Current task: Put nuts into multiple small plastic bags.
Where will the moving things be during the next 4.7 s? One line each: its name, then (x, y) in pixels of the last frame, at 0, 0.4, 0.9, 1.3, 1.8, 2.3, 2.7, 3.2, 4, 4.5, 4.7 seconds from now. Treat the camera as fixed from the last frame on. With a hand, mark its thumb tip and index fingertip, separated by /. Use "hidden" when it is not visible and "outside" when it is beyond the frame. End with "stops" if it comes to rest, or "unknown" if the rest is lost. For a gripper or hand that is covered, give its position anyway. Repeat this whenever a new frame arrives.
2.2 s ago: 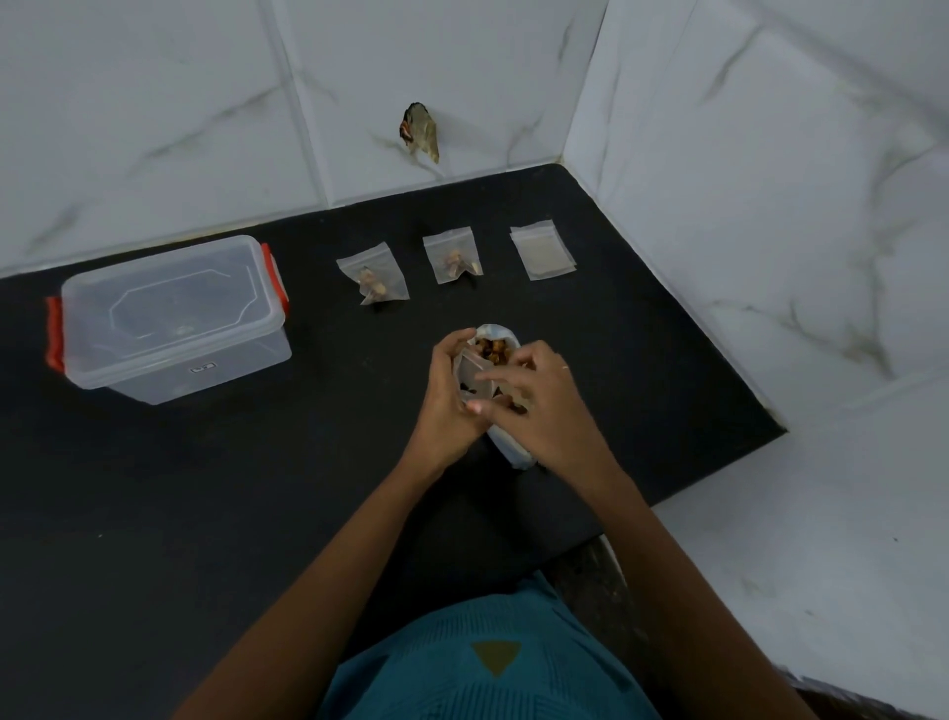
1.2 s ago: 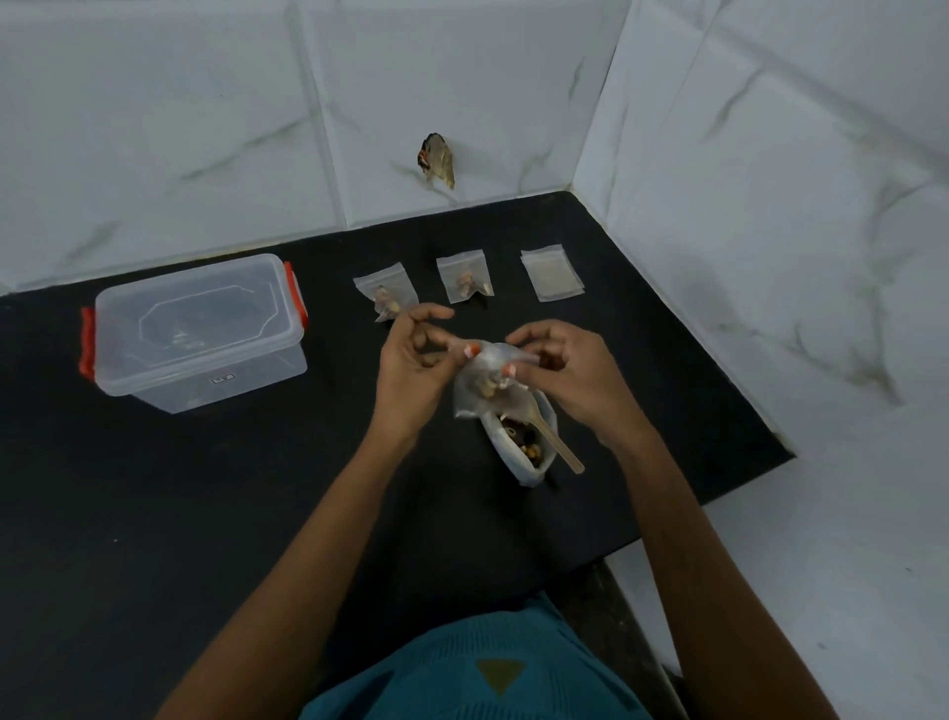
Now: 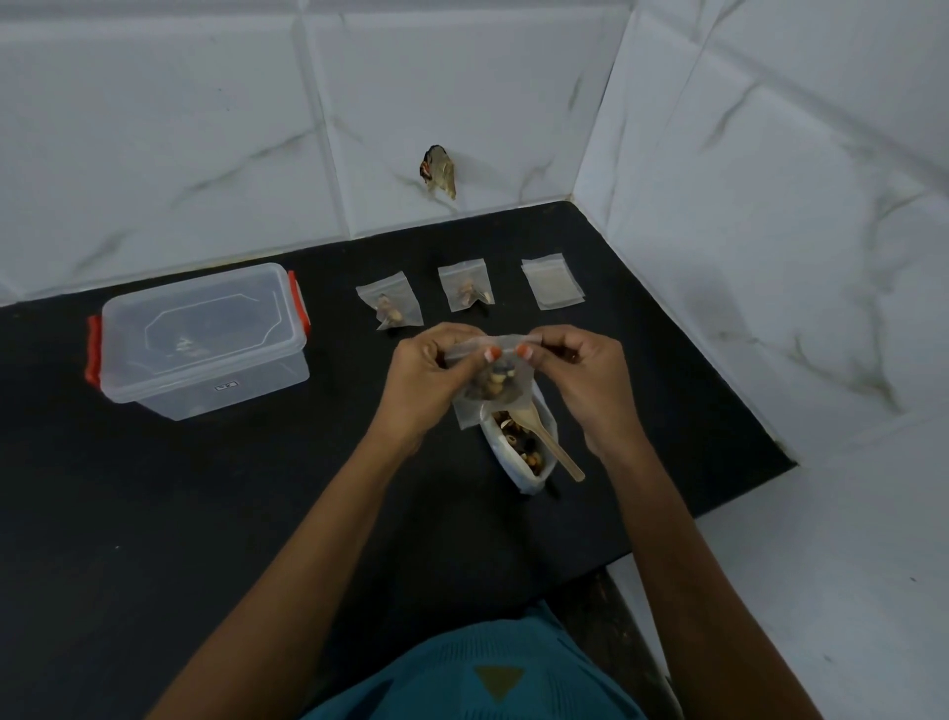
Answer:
small clear zip bag: (494, 380) (502, 381) (492, 379) (508, 380) (506, 378) (515, 386) (496, 381) (497, 390) (463, 367) (432, 365) (421, 364)
left hand: (489, 349)/(493, 339) (477, 347)/(482, 340) (471, 337)/(481, 332) (486, 348)/(494, 331) (501, 347)/(503, 328) (488, 357)/(495, 346) (466, 347)/(472, 341) (492, 356)/(495, 339) (435, 337)/(443, 325) (403, 354)/(402, 341) (412, 369)/(399, 340)
right hand: (519, 349)/(517, 337) (529, 340)/(532, 329) (518, 341)/(503, 332) (523, 348)/(519, 337) (517, 355)/(510, 343) (526, 358)/(518, 351) (525, 358)/(521, 341) (522, 361)/(514, 347) (491, 339)/(487, 327) (445, 337)/(447, 328) (434, 334)/(435, 332)

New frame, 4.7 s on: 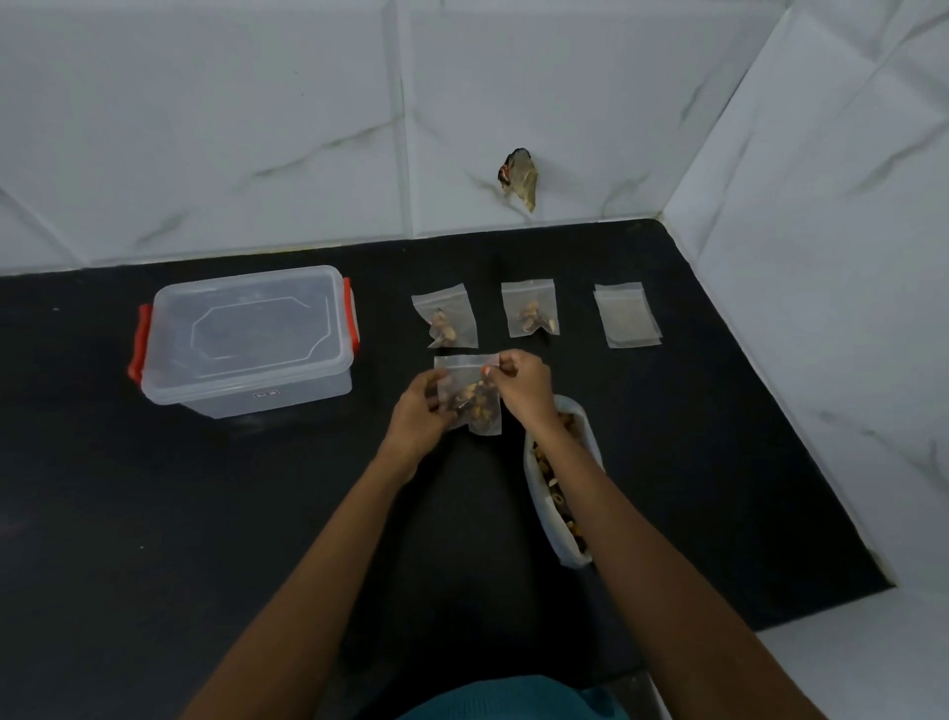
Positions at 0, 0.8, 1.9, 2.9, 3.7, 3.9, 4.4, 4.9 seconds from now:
small clear zip bag: (627, 315) (627, 315) (625, 317) (627, 379) (516, 510) (515, 510) (518, 497) (515, 471)
left hand: (461, 406)/(451, 368) (482, 362)/(488, 343) (616, 305)/(605, 302) (614, 345)/(621, 346) (518, 473)/(503, 455) (510, 486)/(515, 489) (501, 501)/(491, 497) (514, 497)/(515, 449)
right hand: (489, 365)/(490, 362) (529, 341)/(528, 332) (639, 327)/(642, 311) (648, 353)/(649, 339) (535, 487)/(531, 483) (522, 499)/(514, 505) (549, 481)/(551, 478) (540, 487)/(537, 463)

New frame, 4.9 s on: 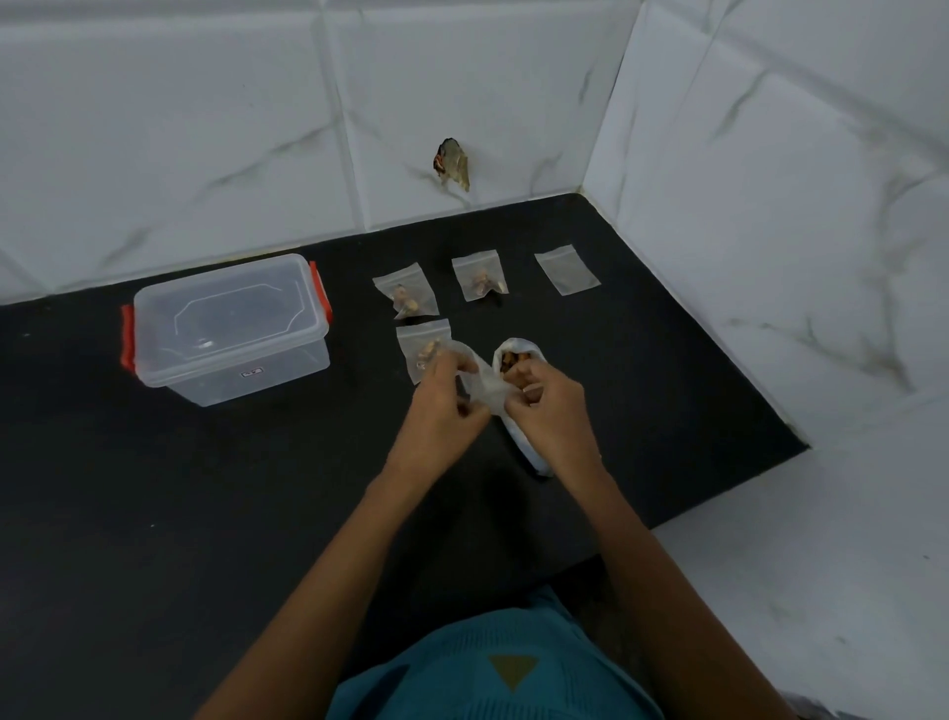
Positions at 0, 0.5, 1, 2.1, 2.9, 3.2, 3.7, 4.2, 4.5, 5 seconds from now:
small clear zip bag: (483, 383) (503, 398) (502, 402) (485, 388) (477, 416) (487, 413) (490, 408) (492, 407) stops
small wooden spoon: (565, 429) (565, 429) (565, 429) (565, 429) (561, 421) (563, 409) (551, 384) (553, 385) stops
left hand: (486, 400)/(480, 360) (520, 427)/(499, 359) (537, 432)/(502, 353) (519, 401)/(500, 354) (505, 431)/(493, 387) (516, 429)/(497, 385) (519, 424)/(504, 389) (520, 421)/(507, 388) (518, 419)/(509, 385) (524, 422)/(518, 385)
right hand: (506, 394)/(502, 375) (500, 404)/(503, 377) (505, 390)/(502, 380) (470, 410)/(468, 397) (585, 441)/(594, 423) (587, 425)/(586, 417) (564, 373)/(555, 372) (574, 368)/(561, 383) (588, 374)/(572, 380) (579, 378)/(564, 385)

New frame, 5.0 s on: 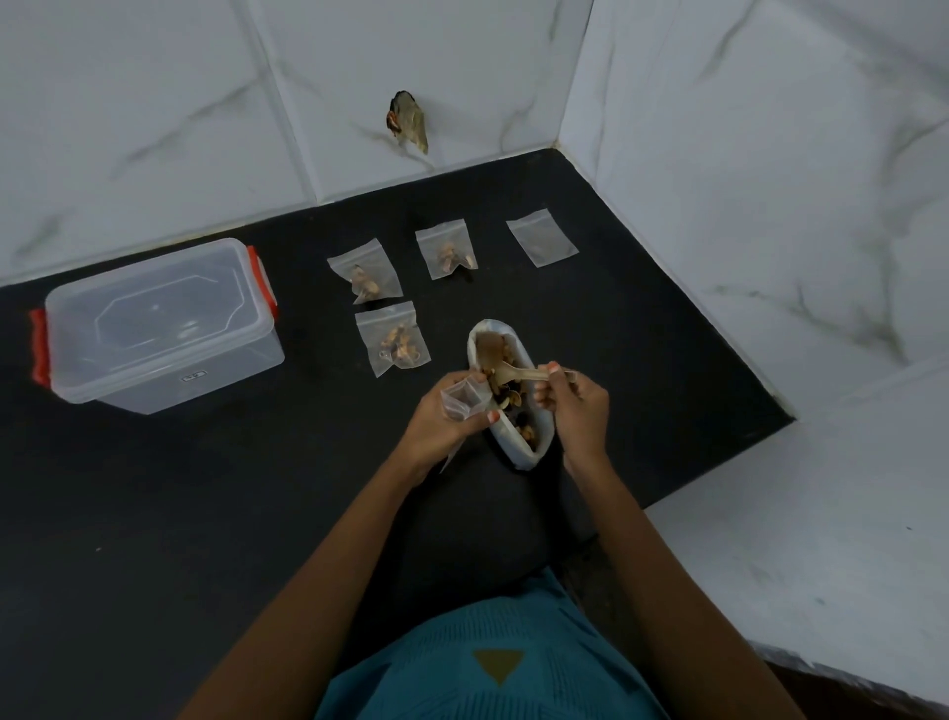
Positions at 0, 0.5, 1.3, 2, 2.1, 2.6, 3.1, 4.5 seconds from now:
small clear zip bag: (466, 399) (467, 401) (454, 398) (464, 384) (462, 383) (454, 378) (456, 397) (458, 400)
small wooden spoon: (532, 374) (531, 376) (550, 376) (496, 371) (485, 374) (512, 356) (538, 392) (517, 389)
left hand: (495, 416)/(486, 376) (498, 418)/(489, 374) (487, 417)/(473, 371) (501, 401)/(472, 353) (503, 398)/(471, 352) (496, 393)/(465, 345) (488, 414)/(465, 367) (489, 416)/(471, 374)
right hand: (552, 364)/(537, 373) (555, 367)/(537, 376) (582, 371)/(568, 370) (511, 359)/(505, 361) (489, 364)/(488, 358) (533, 352)/(525, 339) (551, 389)/(545, 378) (520, 386)/(514, 382)

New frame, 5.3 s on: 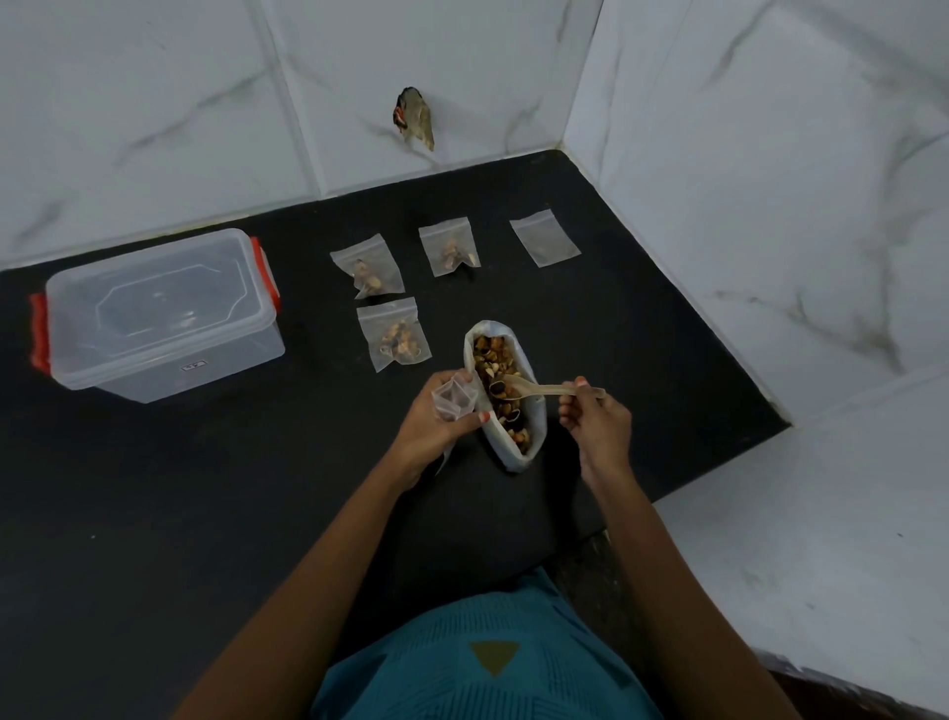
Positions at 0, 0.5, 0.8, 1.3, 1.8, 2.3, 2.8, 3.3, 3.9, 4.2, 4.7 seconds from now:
small clear zip bag: (455, 399) (457, 400) (463, 393) (469, 382) (461, 383) (458, 376) (450, 384) (462, 397) stops
small wooden spoon: (550, 389) (563, 388) (569, 374) (506, 377) (492, 378) (505, 369) (557, 367) (538, 391) (543, 384) (539, 386) (560, 381)
left hand: (486, 416)/(469, 375) (487, 417)/(463, 371) (494, 413)/(474, 361) (503, 401)/(479, 349) (504, 386)/(480, 358) (502, 392)/(472, 348) (496, 397)/(462, 355) (494, 411)/(470, 370) stops
right hand: (579, 382)/(562, 385) (592, 378)/(575, 379) (605, 364)/(587, 362) (519, 372)/(512, 367) (499, 379)/(492, 368) (520, 366)/(510, 356) (577, 365)/(568, 357) (541, 397)/(538, 384) (575, 380)/(559, 382) (566, 380)/(548, 384) (595, 378)/(580, 376)

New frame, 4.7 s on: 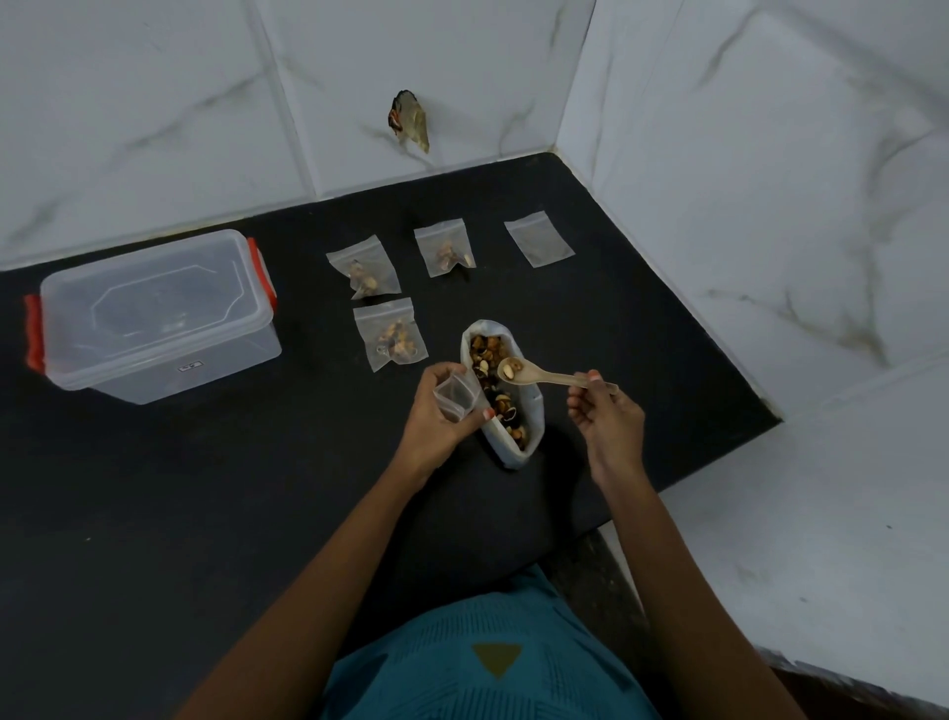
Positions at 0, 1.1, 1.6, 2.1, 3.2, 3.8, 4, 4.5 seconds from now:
small clear zip bag: (457, 395) (468, 378) (456, 376) (451, 377) (488, 368) (482, 375) (490, 368) (493, 353)
small wooden spoon: (556, 379) (490, 386) (553, 353) (532, 393) (528, 426) stops
left hand: (491, 411)/(465, 368) (504, 388)/(479, 346) (494, 394)/(464, 348) (489, 389)/(458, 346) (470, 362)/(474, 338) (461, 317)/(468, 305) (461, 313)/(468, 300) (460, 304)/(462, 290)
right hand: (591, 375)/(576, 373) (496, 385)/(489, 373) (589, 346)/(578, 342) (545, 403)/(543, 394) (525, 358)/(512, 347) (503, 342)/(519, 294) (497, 343)/(502, 302) (504, 325)/(505, 292)

